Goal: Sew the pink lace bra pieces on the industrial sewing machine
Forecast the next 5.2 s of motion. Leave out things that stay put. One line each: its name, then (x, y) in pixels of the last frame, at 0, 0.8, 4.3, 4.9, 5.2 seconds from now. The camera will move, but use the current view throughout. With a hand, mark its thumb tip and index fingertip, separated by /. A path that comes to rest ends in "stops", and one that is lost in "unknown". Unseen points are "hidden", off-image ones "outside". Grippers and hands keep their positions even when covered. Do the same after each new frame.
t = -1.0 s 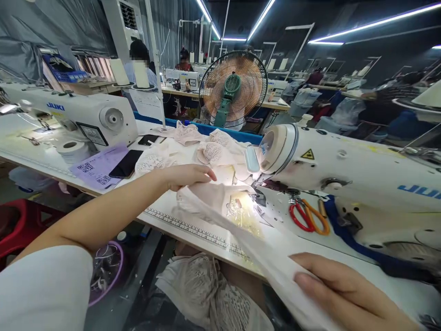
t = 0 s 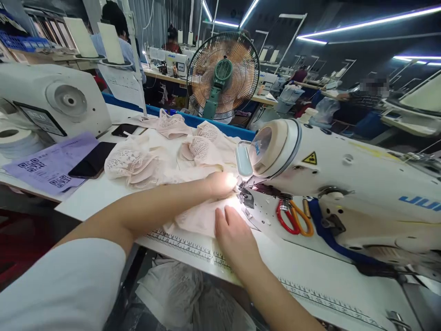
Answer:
pink lace bra: (196, 179) (191, 177) (212, 141) stops
pink lace bra: (193, 296) (193, 296) (200, 310) (181, 196) (181, 195)
right hand: (222, 220)/(220, 216) (235, 237)/(233, 223) (282, 281)/(269, 262) (236, 211)/(235, 220) (236, 238)/(232, 225)

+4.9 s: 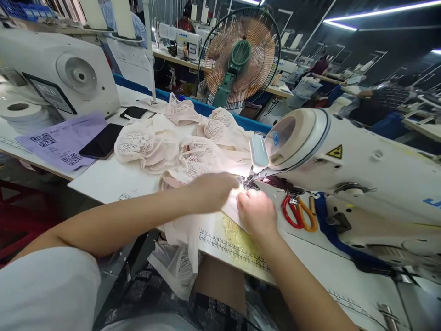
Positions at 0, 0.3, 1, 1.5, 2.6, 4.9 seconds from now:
pink lace bra: (189, 182) (188, 181) (190, 174) (191, 171) (197, 166) (203, 169)
left hand: (221, 188)/(228, 188) (239, 221)/(239, 209) (245, 204)/(234, 193) (244, 198)/(238, 190) (235, 194)/(240, 190) (242, 169)/(236, 169)
right hand: (242, 201)/(240, 210) (240, 226)/(237, 214) (240, 228)/(239, 214) (238, 224)/(238, 210) (244, 228)/(237, 216) (231, 217)/(226, 204)

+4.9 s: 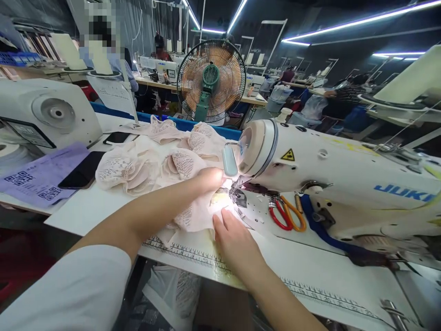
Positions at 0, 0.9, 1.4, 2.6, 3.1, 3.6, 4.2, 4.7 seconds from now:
pink lace bra: (187, 184) (178, 182) (178, 181) (178, 176) (181, 179) (184, 170) (190, 154) (190, 154)
pink lace bra: (172, 294) (172, 294) (172, 294) (172, 294) (172, 294) (166, 308) outside (122, 327)
left hand: (225, 179)/(220, 179) (223, 212)/(222, 204) (224, 210)/(224, 203) (222, 205)/(225, 207) (198, 221)/(195, 219) (181, 211)/(182, 207) outside/(195, 322) (136, 205)/(147, 201)
right hand: (220, 230)/(214, 216) (227, 235)/(228, 220) (228, 232)/(229, 217) (234, 263)/(221, 243) (195, 305)/(195, 277) (185, 304)/(185, 300) outside unknown

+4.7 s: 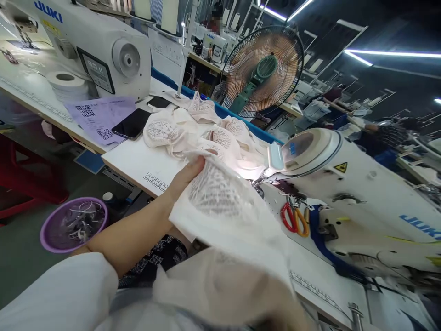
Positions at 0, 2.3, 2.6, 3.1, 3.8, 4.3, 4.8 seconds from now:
pink lace bra: (220, 230) (206, 166) (208, 168) (208, 166) (211, 166) (214, 163) (221, 161)

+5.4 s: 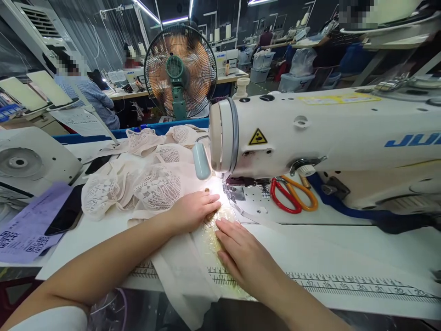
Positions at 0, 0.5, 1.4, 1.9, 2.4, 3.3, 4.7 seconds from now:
pink lace bra: (158, 204) (164, 199) (161, 257) (157, 220) (169, 207) (163, 198) (162, 187)
left hand: (213, 211)/(221, 207) (210, 199)/(217, 194) unknown
right hand: (224, 249)/(214, 235) (205, 275)/(202, 254) (276, 283)/(266, 271) (218, 231)/(220, 231) (210, 230)/(205, 211) (227, 247)/(226, 223) (227, 235)/(223, 216)

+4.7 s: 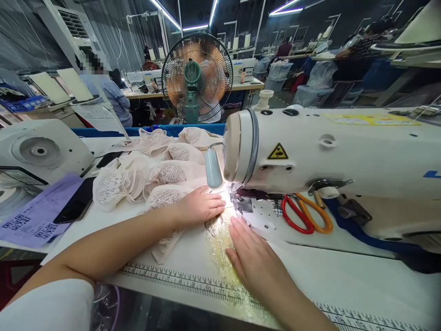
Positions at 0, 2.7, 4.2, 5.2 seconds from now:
pink lace bra: (169, 188) (126, 306) (157, 261) (161, 316)
left hand: (215, 212)/(226, 213) (67, 243)/(122, 224) (231, 328)/(216, 323) outside
right hand: (231, 247)/(228, 225) outside (242, 330)/(231, 314) outside

